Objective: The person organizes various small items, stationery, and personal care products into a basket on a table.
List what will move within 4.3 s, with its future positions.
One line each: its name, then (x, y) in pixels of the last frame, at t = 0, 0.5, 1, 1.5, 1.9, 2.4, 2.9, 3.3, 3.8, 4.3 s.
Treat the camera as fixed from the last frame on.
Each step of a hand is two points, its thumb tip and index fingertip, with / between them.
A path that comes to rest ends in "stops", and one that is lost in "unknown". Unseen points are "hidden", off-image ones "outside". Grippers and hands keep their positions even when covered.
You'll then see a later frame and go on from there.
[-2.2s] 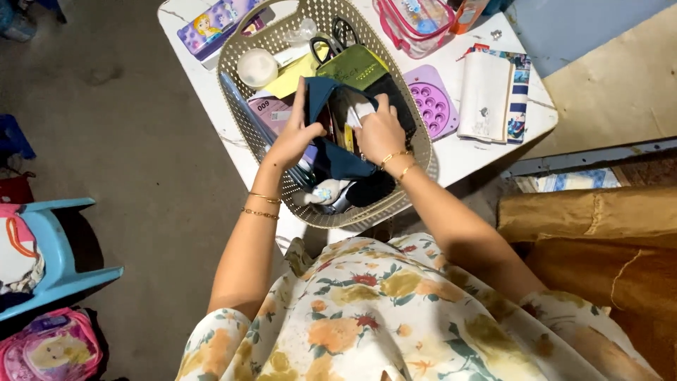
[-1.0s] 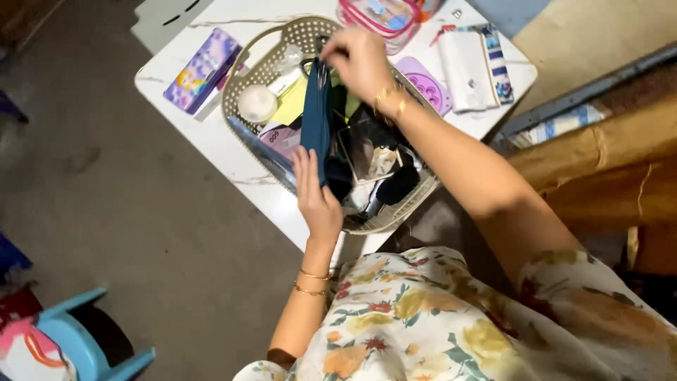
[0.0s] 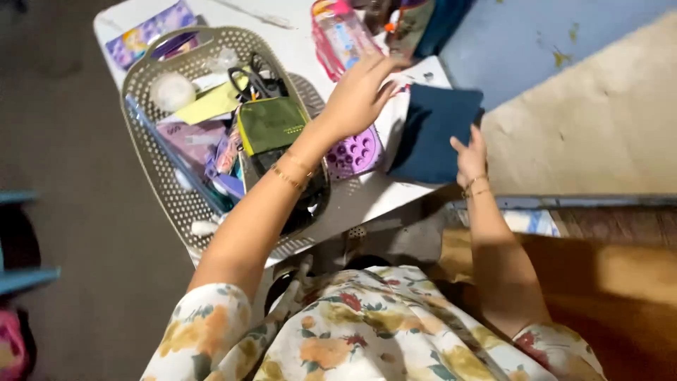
dark teal zip pouch: (436, 133) (423, 139) (417, 174) stops
green and black mesh pouch: (277, 148) (277, 148) (384, 93) (431, 137) (435, 142) stops
small cream-framed mirror: (264, 197) (264, 197) (264, 197) (267, 180) (273, 184) (273, 184) (244, 200) (269, 199) stops
pink-capped tube: (228, 151) (228, 151) (228, 151) (228, 151) (228, 151) (228, 151) (232, 142) (240, 137) (375, 89) (366, 84)
yellow paper sheet: (212, 102) (212, 102) (212, 102) (212, 102) (212, 102) (212, 102) (212, 102) (212, 102) (227, 111) (191, 81)
beige perforated basket: (224, 143) (224, 143) (224, 143) (224, 143) (236, 148) (214, 160) (230, 159) stops
left hand: (396, 85)/(403, 65) (267, 159)/(251, 146) (342, 105)/(308, 72) (261, 179)/(258, 175) (231, 193)/(230, 185) (200, 196)/(210, 185) (232, 163)/(218, 151) (239, 163)/(234, 147) (229, 137)/(211, 104) (167, 115)/(171, 109)
right hand: (451, 138)/(464, 119) (435, 128)/(456, 106) (396, 102)/(413, 58) (441, 129)/(469, 107) (260, 252)/(242, 228) outside (210, 199)/(198, 177) (253, 174)/(250, 148) (367, 84)/(383, 70) (356, 92)/(365, 75)

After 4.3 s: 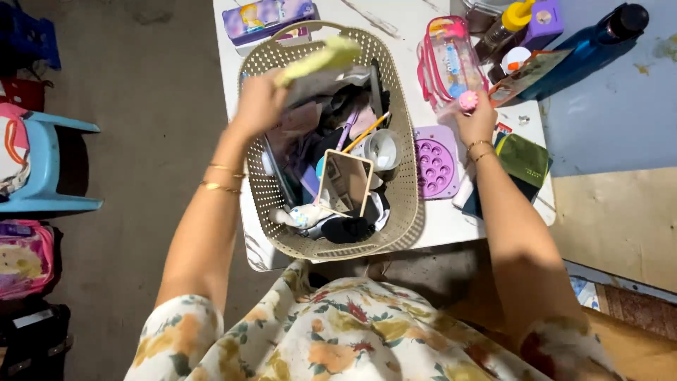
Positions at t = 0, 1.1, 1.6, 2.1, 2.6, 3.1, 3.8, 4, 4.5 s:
pink-capped tube: (467, 102) (466, 117) stops
yellow paper sheet: (317, 60) (284, 77) (232, 64) (248, 58) (245, 57) (306, 48) (373, 45) (327, 36) (440, 62)
white paper with handwriting: (333, 79) (363, 103) (431, 113) (384, 110) (363, 106) (325, 57) (339, 79) (340, 88) (436, 41)
white printed paper sheet: (317, 95) (304, 127) (325, 165) stops
left hand: (285, 87)/(290, 82) (264, 99)/(277, 89) (220, 92)/(221, 63) (229, 87)/(233, 51) (229, 88)/(233, 52) (320, 87)/(321, 83) (328, 77)/(326, 76) (336, 94)/(319, 72) (348, 131)/(342, 116)
right hand: (453, 107)/(468, 92) (382, 116)/(395, 92) (455, 125)/(459, 106) (396, 136)/(398, 120) (376, 131)/(384, 126) (329, 114)/(337, 114) (359, 88)/(345, 74) (339, 104)/(332, 50) (464, 33)/(447, 28)

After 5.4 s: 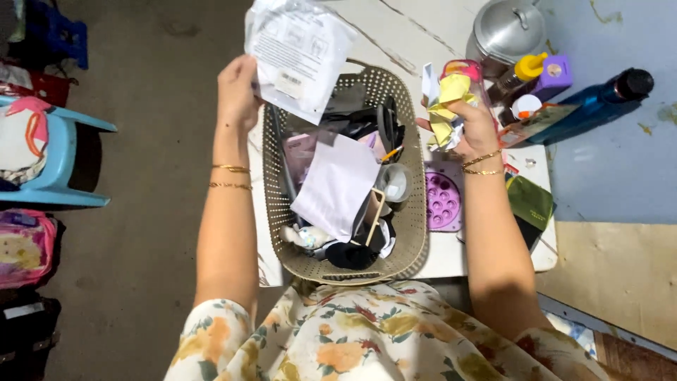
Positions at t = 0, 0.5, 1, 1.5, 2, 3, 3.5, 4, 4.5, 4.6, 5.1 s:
yellow paper sheet: (449, 106) (453, 102) (460, 133) (460, 135) (456, 138) (378, 135) (528, 105) (417, 79) (426, 104) stops
white paper with handwriting: (434, 95) (454, 119) (455, 141) (456, 139) (452, 140) (357, 115) (525, 86) (414, 54) (412, 70) stops
white packet with blue print: (296, 55) (330, 109) (336, 209) stops
clear packet with patterned contents: hidden hidden (342, 96) (340, 90) (350, 173) (290, 168) (332, 191) stops
light blue fabric bow: hidden hidden hidden hidden (342, 121) (342, 121) (342, 121) (342, 121) (357, 124) (354, 120) (315, 104)
left hand: (251, 57)/(264, 55) (303, 118)/(313, 108) (331, 101)/(331, 95) (320, 98)/(312, 91) (333, 201)/(329, 191) (283, 193)/(277, 193) (336, 141)/(327, 137) (317, 105)/(314, 104) (344, 131)/(346, 129) (344, 127)/(348, 125) (296, 102)/(305, 103)
right hand: (449, 102)/(443, 80) (461, 95)/(442, 85) (464, 129)/(450, 118) (466, 129)/(451, 116) (462, 131)/(446, 120) (374, 134)/(383, 113) (537, 92)/(538, 79) (417, 89)/(430, 55) (439, 85)/(441, 53) (439, 79)/(439, 57) (324, 154)/(326, 83)

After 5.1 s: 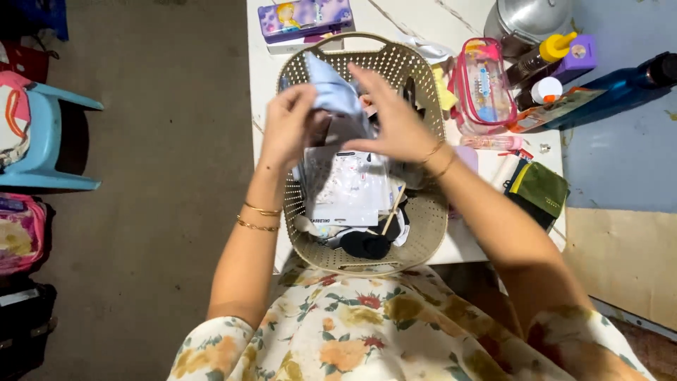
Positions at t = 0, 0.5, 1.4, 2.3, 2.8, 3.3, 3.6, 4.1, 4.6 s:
white packet with blue print: (347, 212) (347, 212) (324, 162) (518, 196) (537, 220) (493, 202) (476, 193) (482, 203) (452, 208)
clear packet with patterned contents: (344, 182) (344, 182) (321, 150) (501, 206) (527, 220) (559, 208) (544, 242) (480, 205) (453, 206)
light blue fabric bow: (333, 90) (445, 117) (505, 194) (572, 225) (567, 245) (589, 242) (596, 236) (577, 213) (535, 222)
left hand: (311, 88)/(321, 88) (309, 131)/(312, 121) (298, 163)/(306, 139) (441, 194)/(443, 197) (528, 219)/(519, 201) (481, 199)/(477, 193) (464, 184)/(459, 179) (474, 210)/(459, 186) (445, 213)/(424, 186)
right hand: (343, 146)/(349, 68) (459, 93)/(439, 99) (512, 206)/(516, 176) (554, 217)/(543, 200) (548, 235)/(550, 228) (572, 238)/(592, 224) (588, 241)/(590, 210) (565, 200)/(595, 206) (531, 217)/(551, 213)

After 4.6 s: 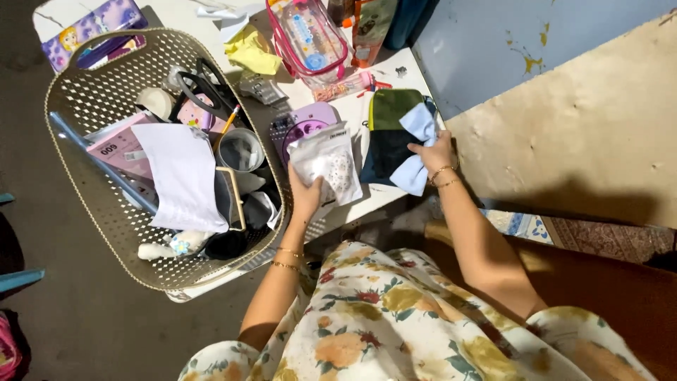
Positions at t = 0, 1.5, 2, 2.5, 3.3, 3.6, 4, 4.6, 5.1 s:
small cream-framed mirror: (228, 198) (228, 198) (228, 198) (228, 198) (228, 198) (228, 198) (211, 198) (179, 232) (179, 232)
white printed paper sheet: (180, 177) (180, 177) (180, 177) (180, 177) (156, 170) (54, 169) (24, 257) (156, 227) (141, 223)
white packet with blue print: (324, 169) (316, 142) (321, 160) stops
clear packet with patterned contents: (328, 166) (319, 140) (319, 156) stops
light blue fabric bow: (417, 148) (438, 153) (355, 102) (311, 122) (297, 131) (292, 135) (282, 142) stops
pink acne patch pack: (122, 148) (122, 148) (122, 148) (122, 148) (122, 148) (122, 148) (122, 148) (132, 164) (130, 127)
left hand: (321, 177)/(290, 158) (309, 146)/(305, 148) (323, 182)/(293, 153) (86, 308)/(58, 303) (147, 173)/(127, 148) (48, 175)/(19, 166) (32, 272)/(21, 263) (151, 231)/(134, 221) (63, 212)/(34, 210)
right hand: (408, 145)/(432, 132) (452, 146)/(451, 122) (361, 95)/(354, 80) (315, 116)/(320, 84) (163, 157)/(146, 114) (171, 127)/(157, 101) (228, 194)/(195, 165) (148, 161)/(136, 145) (159, 129)/(153, 101)

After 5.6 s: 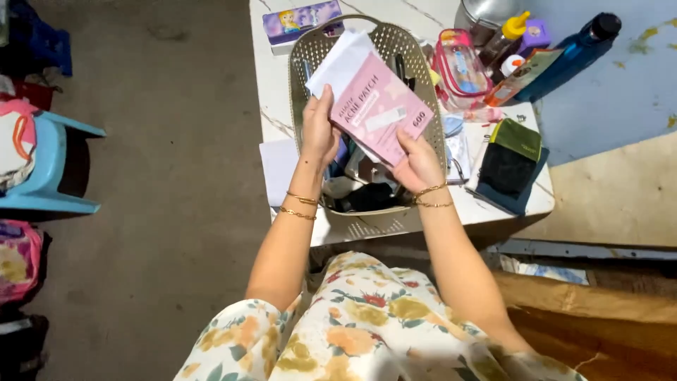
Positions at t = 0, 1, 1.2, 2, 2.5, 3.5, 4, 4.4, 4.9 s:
pink acne patch pack: (381, 109) (333, 121) (275, 122) (293, 177) (296, 184) stops
folded white paper: (336, 64) (297, 180) (297, 202) (305, 217) stops
long black wallet: hidden hidden hidden hidden (344, 117) (388, 88) (344, 100) (328, 106) (248, 96)
left hand: (327, 87)/(344, 89) (274, 159)/(266, 157) (277, 159)/(268, 156) (290, 186)/(269, 161) (286, 121)/(275, 102) (363, 81)/(370, 75) (326, 93)/(330, 91) (318, 101)/(322, 98) (257, 83)/(224, 65)
right hand: (402, 128)/(394, 113) (365, 145)/(384, 118) (298, 155)/(338, 111) (315, 168)/(318, 142) (350, 154)/(330, 124) unknown

